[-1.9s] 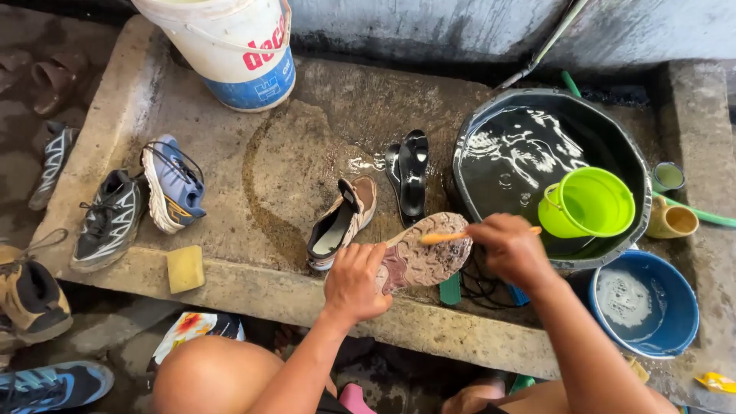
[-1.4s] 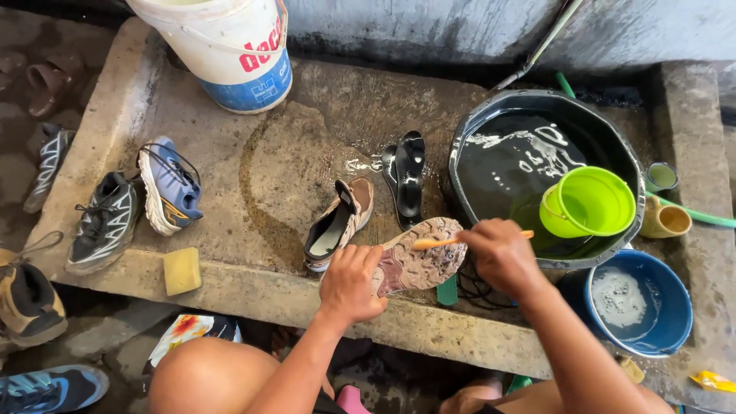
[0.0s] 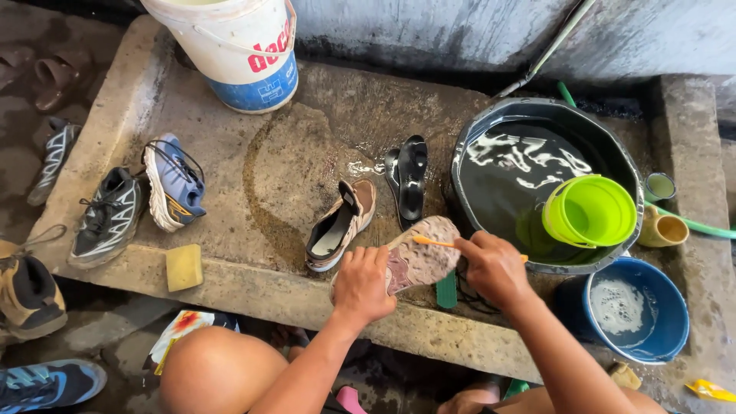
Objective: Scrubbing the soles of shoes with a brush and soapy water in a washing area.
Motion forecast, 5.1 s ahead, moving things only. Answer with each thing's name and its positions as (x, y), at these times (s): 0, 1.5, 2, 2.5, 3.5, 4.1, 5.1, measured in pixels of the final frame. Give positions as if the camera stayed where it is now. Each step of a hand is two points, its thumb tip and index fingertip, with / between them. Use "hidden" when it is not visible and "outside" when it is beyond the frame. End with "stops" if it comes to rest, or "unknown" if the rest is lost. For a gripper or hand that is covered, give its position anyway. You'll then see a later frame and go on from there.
brown shoe with pinkish-tan treaded sole: (403, 260) (400, 251) (392, 242) (396, 251) (396, 252) (399, 250) (402, 258)
orange toothbrush: (466, 247) (477, 235) (445, 250) (456, 243) (475, 256) (448, 264) (462, 256)
left hand: (384, 294)/(385, 255) (383, 288)/(375, 245) (381, 282)/(366, 240) (384, 287)/(373, 244) (384, 287)/(373, 247) (387, 288)/(376, 246) (378, 292)/(380, 247)
right hand: (472, 249)/(452, 248) (485, 240)/(474, 239) (454, 262)/(447, 257) (460, 249)/(457, 245) (486, 260)/(479, 260) (457, 271)/(451, 270) (464, 261)/(464, 259)

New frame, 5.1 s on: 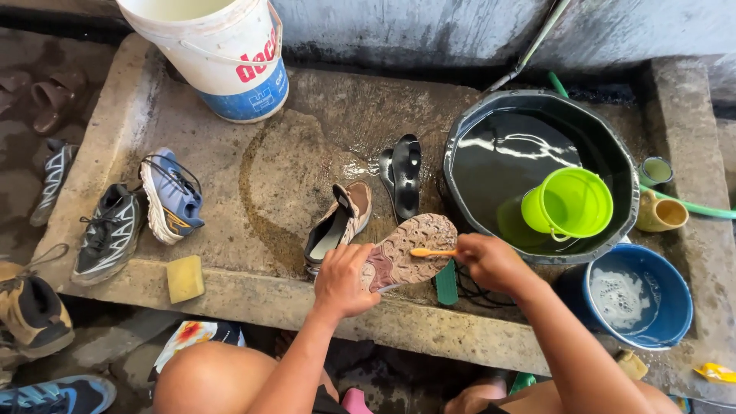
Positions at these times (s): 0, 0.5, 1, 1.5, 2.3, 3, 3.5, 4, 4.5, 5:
brown shoe with pinkish-tan treaded sole: (397, 258) (398, 262) (395, 259) (395, 244) (380, 252) (376, 245) (367, 240) (362, 240) (335, 226) (358, 229)
orange toothbrush: (455, 253) (475, 233) (466, 237) (466, 237) (464, 277) stops
green scrub brush: (446, 283) (446, 283) (446, 283) (446, 283) (443, 270) (431, 281) stops
small lime-green bucket: (569, 204) (569, 204) (569, 204) (569, 204) (569, 204) (569, 204) (534, 196) (492, 193) (424, 194) (420, 227)
left hand: (375, 294)/(374, 249) (372, 298)/(375, 254) (372, 294)/(372, 250) (374, 289)/(368, 242) (378, 285)/(358, 257) (376, 278)/(353, 250) (370, 276)/(345, 246) (367, 274)/(340, 245) (347, 259)/(314, 236) (360, 268)/(335, 233)
right hand: (458, 258)/(459, 256) (480, 238)/(481, 239) (474, 245)/(475, 245) (481, 241)/(484, 241) (427, 297)/(446, 283) (448, 258)/(457, 263) (565, 217)/(580, 200) (516, 209)/(527, 188) (462, 208)/(470, 182) (449, 231)/(460, 226)

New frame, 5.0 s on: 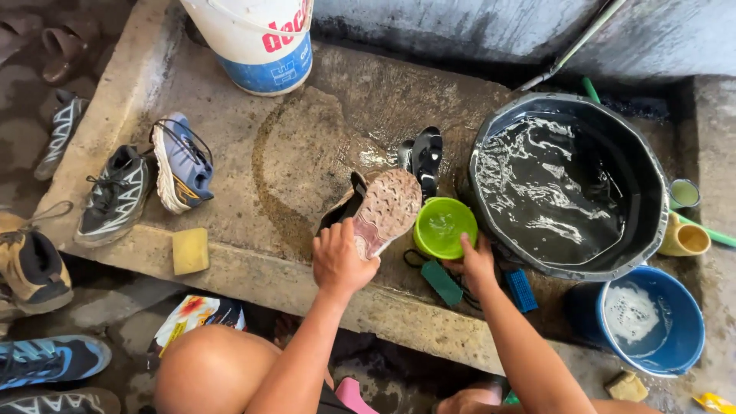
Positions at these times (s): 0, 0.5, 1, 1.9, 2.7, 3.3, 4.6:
brown shoe with pinkish-tan treaded sole: (376, 221) (383, 223) (379, 229) (396, 249) (408, 261) (400, 275) (399, 278)
green scrub brush: (442, 282) (428, 289) (442, 225) (446, 216) (452, 216) (430, 255) (426, 254)
left hand: (374, 261)/(352, 222) (374, 263)/(358, 224) (373, 266)/(357, 231) (377, 285)/(371, 240) (387, 294)/(385, 250) (383, 302)/(388, 257) (386, 304)/(392, 259)
right hand: (465, 233)/(476, 228) (425, 299)/(426, 282) (444, 214)/(444, 219) (455, 232)/(446, 216) (462, 231)/(453, 215) (442, 265)/(424, 256) (435, 269)/(423, 255)

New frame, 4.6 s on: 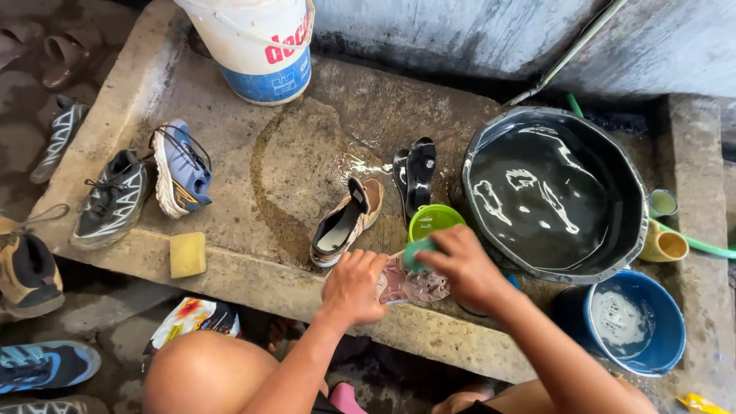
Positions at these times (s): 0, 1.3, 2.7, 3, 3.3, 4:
brown shoe with pinkish-tan treaded sole: (393, 279) (393, 272) (396, 258) (397, 253) stops
green scrub brush: (420, 254) (428, 240) (421, 257) (400, 278) (416, 262) (431, 251)
left hand: (380, 304)/(386, 261) (379, 300)/(378, 263) (382, 291)/(378, 253) (378, 287)/(375, 251) (377, 287)/(374, 250) (379, 285)/(376, 244)
right hand: (428, 269)/(416, 257) (439, 253)/(423, 241) (432, 264)/(416, 256) (409, 287)/(392, 283) (424, 276)/(411, 271) (442, 260)/(427, 255)

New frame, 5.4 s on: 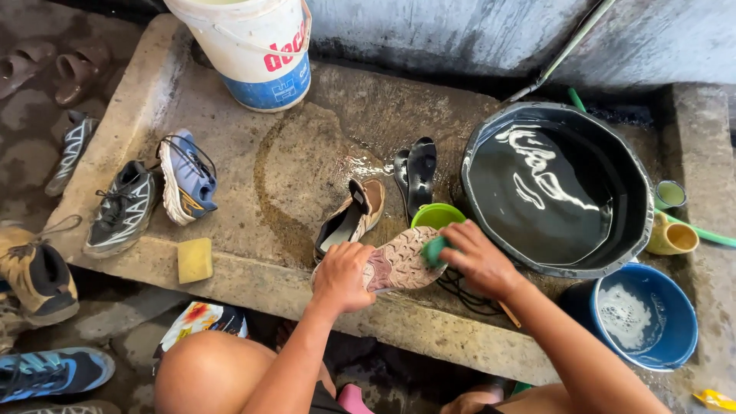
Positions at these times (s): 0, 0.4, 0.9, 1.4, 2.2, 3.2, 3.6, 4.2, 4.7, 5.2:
brown shoe with pinkish-tan treaded sole: (388, 265) (376, 257) (366, 244) (381, 252) (392, 256) (378, 260) (377, 235) (353, 240) (381, 276) (395, 286)
green scrub brush: (436, 251) (428, 225) (431, 217) (413, 214) (433, 218) (434, 231) (444, 244) (443, 210) (431, 260) (442, 285)
left hand: (369, 295)/(373, 253) (363, 286)/(359, 249) (358, 279)/(346, 242) (373, 284)/(363, 248) (381, 291)/(375, 252) (409, 289)/(359, 227) (390, 260)/(358, 215) (361, 262)/(362, 206) (383, 302)/(404, 244) (397, 312)/(428, 260)
right hand: (454, 256)/(436, 253) (432, 235)/(428, 215) (441, 208)/(435, 202) (411, 234)/(413, 214) (430, 227)/(437, 210) (411, 246)/(449, 210) (431, 246)/(437, 229) (450, 202)/(446, 192) (438, 276)/(428, 254) (448, 304)/(435, 280)

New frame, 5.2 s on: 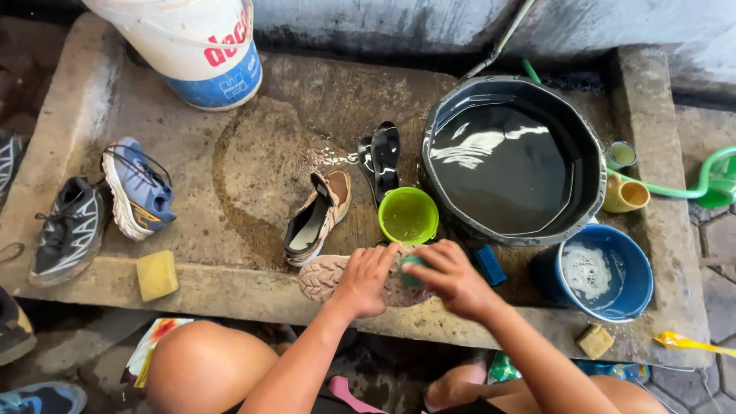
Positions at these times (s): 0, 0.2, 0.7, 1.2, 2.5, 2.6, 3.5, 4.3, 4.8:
brown shoe with pinkish-tan treaded sole: (368, 277) (372, 278) (371, 283) (369, 279) (365, 271) (362, 270) (367, 272) (359, 264) (357, 264)
green scrub brush: (413, 270) (434, 260) (420, 275) (421, 247) (442, 244) (428, 255) (402, 271) (416, 270) (437, 246)
left hand: (374, 302)/(399, 247) (374, 302)/(398, 250) (370, 303)/(402, 258) (374, 296)/(396, 245) (367, 299)/(382, 241) (368, 295)/(382, 238) (371, 298)/(388, 240) (361, 289)/(378, 232) (363, 291)/(369, 230)
right hand: (420, 288)/(405, 266) (441, 275)/(430, 256) (418, 292)/(402, 280) (423, 266)/(414, 242) (448, 258)/(433, 243) (426, 271)/(411, 258) (403, 282)/(387, 272) (414, 285)/(394, 281) (443, 261)/(432, 245)

